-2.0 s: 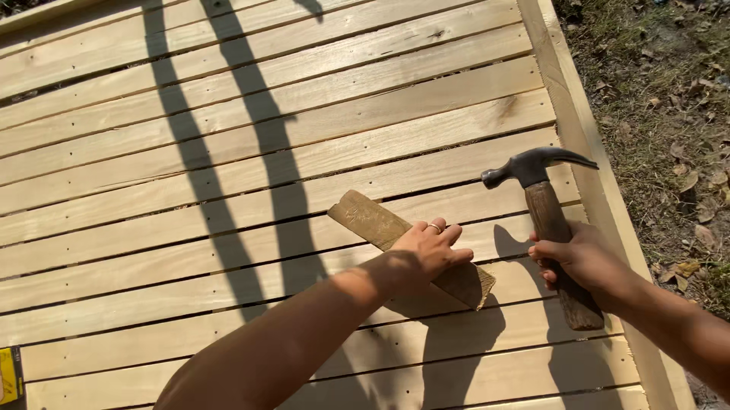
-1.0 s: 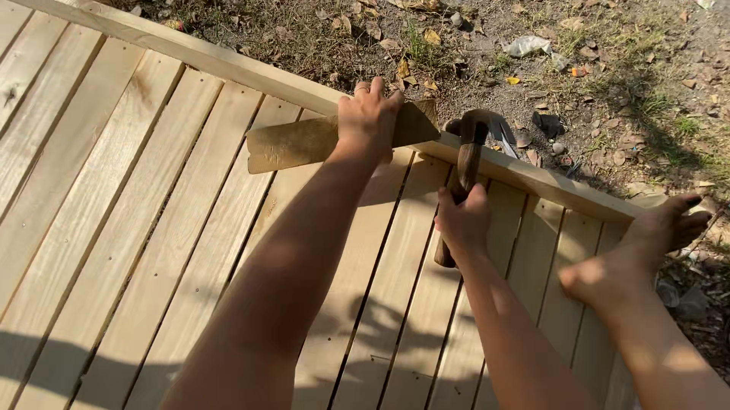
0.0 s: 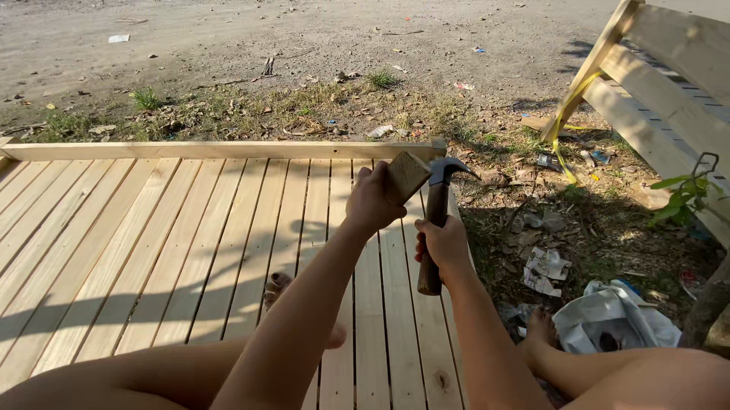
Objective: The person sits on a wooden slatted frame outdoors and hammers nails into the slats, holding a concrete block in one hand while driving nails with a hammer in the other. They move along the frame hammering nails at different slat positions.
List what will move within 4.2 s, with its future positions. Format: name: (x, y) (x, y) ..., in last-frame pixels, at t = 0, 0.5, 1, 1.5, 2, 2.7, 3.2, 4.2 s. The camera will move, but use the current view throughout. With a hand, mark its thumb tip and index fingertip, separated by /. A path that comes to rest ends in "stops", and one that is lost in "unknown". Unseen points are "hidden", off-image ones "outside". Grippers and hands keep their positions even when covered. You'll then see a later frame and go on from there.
wooden block with angled end: (401, 182) (366, 200) (350, 197) (333, 177) (347, 189) (321, 171) (314, 111) (393, 111)
claw hammer with wooden handle: (437, 216) (418, 225) (398, 230) (382, 240) (381, 249) (382, 192) (396, 136) (488, 148)
left hand: (407, 211)/(392, 162) (394, 207)/(363, 173) (380, 204)/(353, 178) (355, 189)/(327, 169) (360, 198)/(339, 174) (343, 177)/(315, 159) (343, 117)/(302, 89) (431, 117)/(384, 68)
right hand: (417, 222)/(423, 228) (398, 224)/(401, 229) (382, 240)/(386, 239) (367, 245)/(370, 247) (365, 252)/(368, 255) (381, 214)/(392, 205) (403, 163)/(415, 152) (501, 152)/(493, 104)

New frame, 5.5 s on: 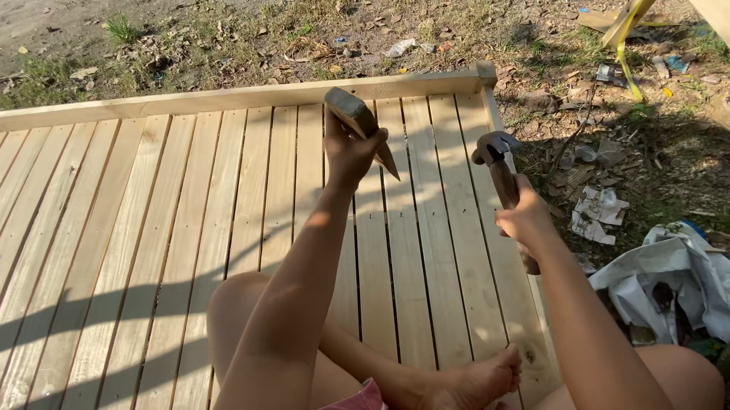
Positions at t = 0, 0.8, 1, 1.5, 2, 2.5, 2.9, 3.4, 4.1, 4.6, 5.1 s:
wooden block with angled end: (360, 128) (273, 162) (283, 173) (299, 168) (298, 169) (299, 170) (299, 166) (291, 171) (331, 184) (354, 182) (360, 176)
claw hammer with wooden handle: (508, 194) (426, 224) (416, 228) (401, 246) (373, 240) (363, 238) (381, 219) (417, 244) (433, 237) (399, 189) (428, 190)
left hand: (391, 120)/(357, 88) (285, 175)/(263, 131) (294, 188)/(280, 146) (315, 185)/(301, 152) (316, 188)/(305, 156) (314, 187)/(303, 156) (316, 186)/(308, 155) (308, 188)/(294, 154) (347, 197)/(336, 165) (364, 193)/(349, 158) (370, 190)/(355, 157)
right hand: (498, 214)/(506, 176) (413, 229)/(418, 224) (401, 235)/(406, 229) (387, 249)/(396, 251) (361, 249)/(372, 240) (356, 239)/(368, 228) (366, 238)/(380, 226) (408, 242)/(411, 254) (423, 237)/(425, 248) (395, 208)/(404, 203) (420, 213)/(427, 213)

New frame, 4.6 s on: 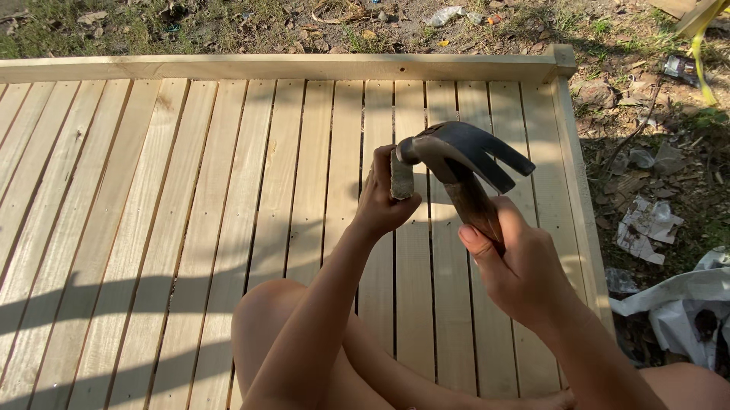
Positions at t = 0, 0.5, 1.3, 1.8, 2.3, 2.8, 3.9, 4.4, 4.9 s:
wooden block with angled end: (400, 178) (408, 171) (406, 167) (404, 163) (402, 166) (416, 165) (444, 199) (442, 212) (447, 216)
claw hammer with wooden handle: (472, 203) (501, 204) (508, 217) (473, 239) (479, 263) (513, 270) (515, 274) (508, 287) (523, 272)
left hand: (411, 191)/(398, 150) (418, 188)/(405, 149) (413, 189)/(401, 148) (412, 188)/(398, 143) (420, 203)/(406, 149) (440, 186)/(424, 140) (457, 218)/(451, 178) (456, 226)/(447, 185) (460, 229)/(452, 188)
right hand: (465, 227)/(475, 220) (490, 231)/(495, 231) (481, 243)/(485, 237) (458, 257)/(467, 256) (467, 256)/(467, 271) (505, 267)/(498, 277) (501, 283)/(494, 286) (500, 283)/(493, 295) (494, 288)/(500, 273)

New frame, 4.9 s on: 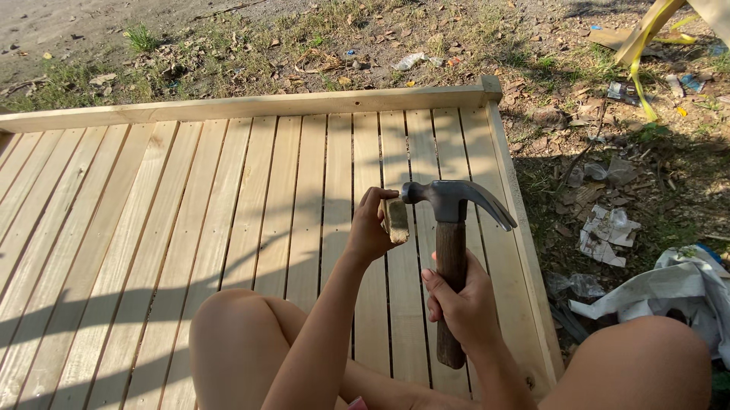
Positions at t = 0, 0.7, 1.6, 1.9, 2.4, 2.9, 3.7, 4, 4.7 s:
wooden block with angled end: (396, 220) (391, 229) (393, 218) (392, 217) (384, 192) (367, 186) (365, 194) (371, 195) (388, 191)
claw hammer with wooden handle: (451, 256) (417, 259) (465, 257) (469, 259) (488, 257) (504, 254) (481, 267) (472, 251) (474, 230)
left hand: (409, 231)/(396, 194) (417, 229)/(399, 200) (409, 228)/(393, 193) (407, 226)/(391, 191) (399, 209)/(386, 180) (386, 200)/(369, 171) (385, 206)/(368, 178) (389, 205)/(371, 179) (400, 207)/(381, 177)
right hand: (426, 272)/(434, 260) (398, 284)/(402, 265) (439, 278)/(445, 262) (443, 277)/(450, 262) (463, 275)/(469, 260) (480, 266)/(486, 252) (459, 282)/(465, 268) (461, 260)/(455, 253) (463, 265)/(460, 225)

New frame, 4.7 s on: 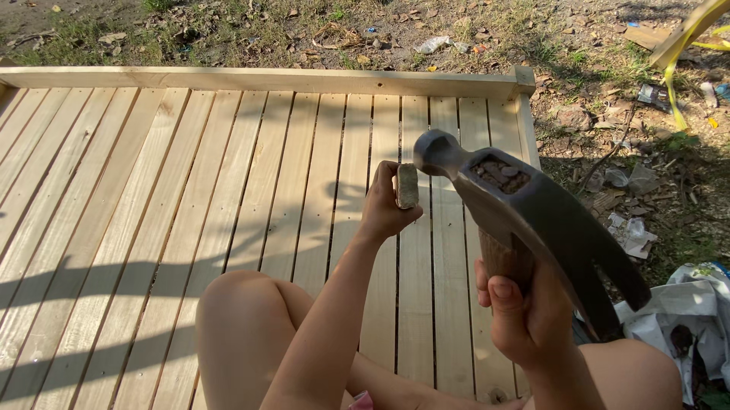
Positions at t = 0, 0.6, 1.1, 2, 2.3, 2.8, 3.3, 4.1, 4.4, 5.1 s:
claw hammer with wooden handle: (510, 245) (497, 262) (477, 269) (475, 258) (489, 237) (439, 246) (441, 248) (447, 261) (440, 256) (444, 266)
right hand: (496, 283)/(493, 237) (500, 265)/(481, 267) (454, 275)/(463, 276) (452, 266)/(462, 267) (470, 244)/(476, 248) (432, 255)/(443, 256) (433, 255)/(445, 255) (436, 259)/(443, 264) (429, 263)/(440, 265) (431, 277)/(447, 256)

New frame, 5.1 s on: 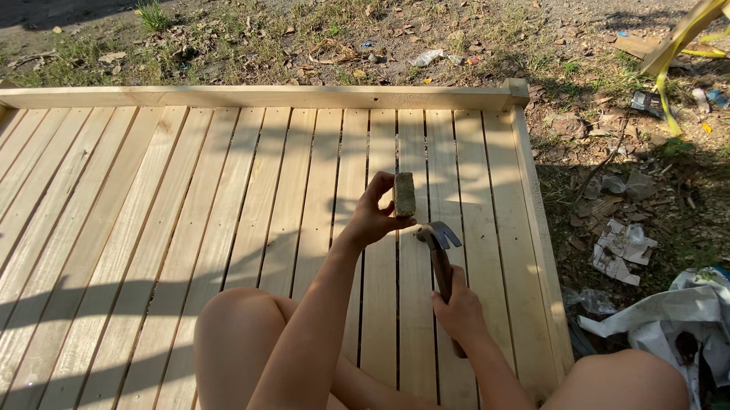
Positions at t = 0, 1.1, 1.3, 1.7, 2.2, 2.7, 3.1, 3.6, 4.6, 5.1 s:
wooden block with angled end: (404, 195) (408, 171) (408, 171) (406, 186) (399, 182) (413, 224) (425, 231) (446, 228) (446, 225) (445, 231)
claw hammer with wooden handle: (444, 277) (482, 229) (437, 265) (459, 287) (482, 300) (477, 295) (505, 275) (536, 316) (518, 289) (484, 268)
left hand: (420, 220)/(407, 184) (417, 205)/(408, 164) (418, 204)/(408, 159) (417, 213)/(407, 170) (423, 198)/(407, 162) (438, 230)/(428, 194) (445, 234)/(440, 200) (457, 235)/(454, 199) stops
right hand: (432, 288)/(447, 266) (460, 260)/(473, 259) (432, 276)/(446, 269) (447, 287)/(451, 297) (459, 309)/(465, 309) (456, 304)/(461, 304) (482, 309)/(495, 304) (500, 337)/(519, 325) (491, 307)/(500, 310) (464, 281)/(478, 280)

